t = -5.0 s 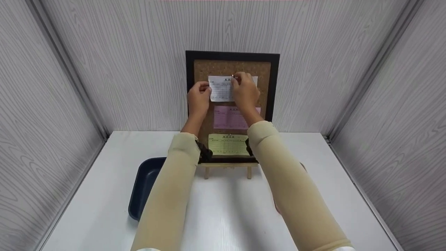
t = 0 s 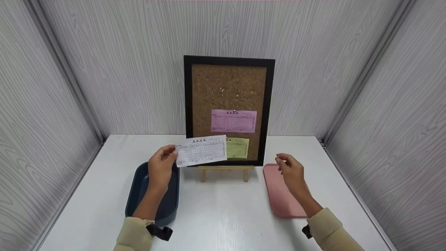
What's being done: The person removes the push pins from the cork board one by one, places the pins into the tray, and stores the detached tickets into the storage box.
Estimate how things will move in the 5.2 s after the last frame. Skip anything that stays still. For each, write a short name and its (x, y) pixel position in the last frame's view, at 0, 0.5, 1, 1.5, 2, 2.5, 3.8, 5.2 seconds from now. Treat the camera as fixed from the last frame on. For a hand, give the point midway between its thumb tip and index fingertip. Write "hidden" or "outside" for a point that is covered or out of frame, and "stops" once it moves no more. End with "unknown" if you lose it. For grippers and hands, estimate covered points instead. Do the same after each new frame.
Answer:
white paper ticket: (201, 151) (180, 166) (161, 174) (155, 178) (152, 179) (153, 183) (153, 193) (153, 193)
small metal push pin: (277, 158) (283, 176) (286, 185) (287, 190) (287, 191) (285, 191) (283, 196) hidden
left hand: (173, 145) (152, 162) (133, 172) (128, 178) (126, 180) (128, 181) (138, 178) (197, 133)
right hand: (273, 154) (280, 172) (282, 181) (285, 186) (284, 187) (282, 188) (273, 174) (250, 142)

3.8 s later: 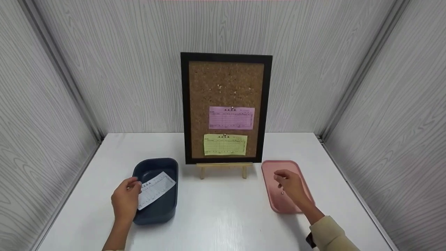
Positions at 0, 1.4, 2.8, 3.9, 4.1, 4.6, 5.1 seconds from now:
left hand: (136, 176) (195, 130) (208, 115) (209, 112) stops
right hand: (271, 171) (248, 138) (232, 112) (230, 106) stops

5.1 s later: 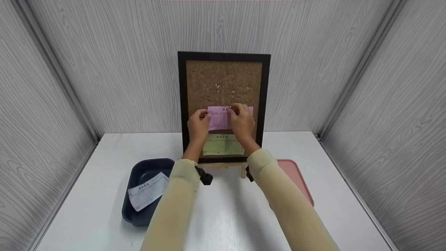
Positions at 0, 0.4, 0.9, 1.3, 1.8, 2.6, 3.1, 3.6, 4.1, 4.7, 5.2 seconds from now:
pink paper ticket: (229, 118) (229, 118) (229, 118) (229, 118) (229, 118) (226, 122) (223, 127) (222, 137) (208, 149) (191, 162) (174, 170)
small metal push pin: (230, 107) (230, 108) (230, 108) (229, 108) (229, 108) (233, 112) (237, 116) (244, 126) (258, 141) (274, 160) (280, 171)
left hand: (207, 109) (206, 110) (206, 110) (207, 109) (206, 109) (203, 114) (201, 120) (196, 131) (181, 143) (164, 157) (148, 166)
right hand: (227, 105) (228, 105) (228, 105) (228, 106) (227, 106) (229, 109) (233, 113) (242, 123) (256, 138) (271, 157) (277, 167)

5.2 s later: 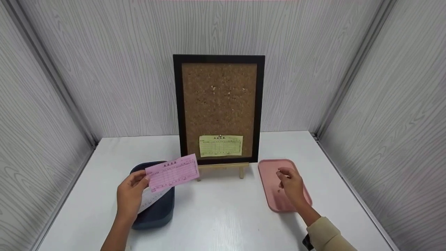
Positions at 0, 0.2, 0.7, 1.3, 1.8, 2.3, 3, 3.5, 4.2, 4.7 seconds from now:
pink paper ticket: (172, 173) (166, 175) (150, 182) (145, 188) (149, 194) (146, 196) stops
small metal push pin: (278, 171) (280, 174) (285, 184) (287, 188) (287, 189) (287, 190) (286, 194) stops
left hand: (146, 169) (138, 172) (123, 180) (118, 186) (124, 190) (120, 192) (115, 195) (141, 178) (182, 160) (191, 148)
right hand: (275, 167) (277, 171) (283, 180) (284, 184) (285, 185) (284, 187) (286, 185) (278, 175) (260, 160) (243, 153)

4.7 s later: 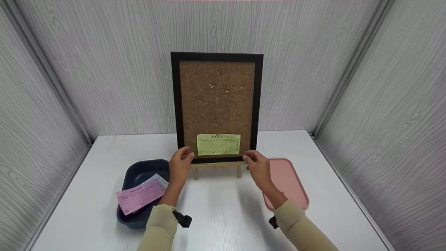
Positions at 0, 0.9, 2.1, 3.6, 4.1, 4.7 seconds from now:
left hand: (189, 147) (195, 138) stops
right hand: (241, 152) (226, 139) (214, 132) (213, 132) (213, 133) (217, 136)

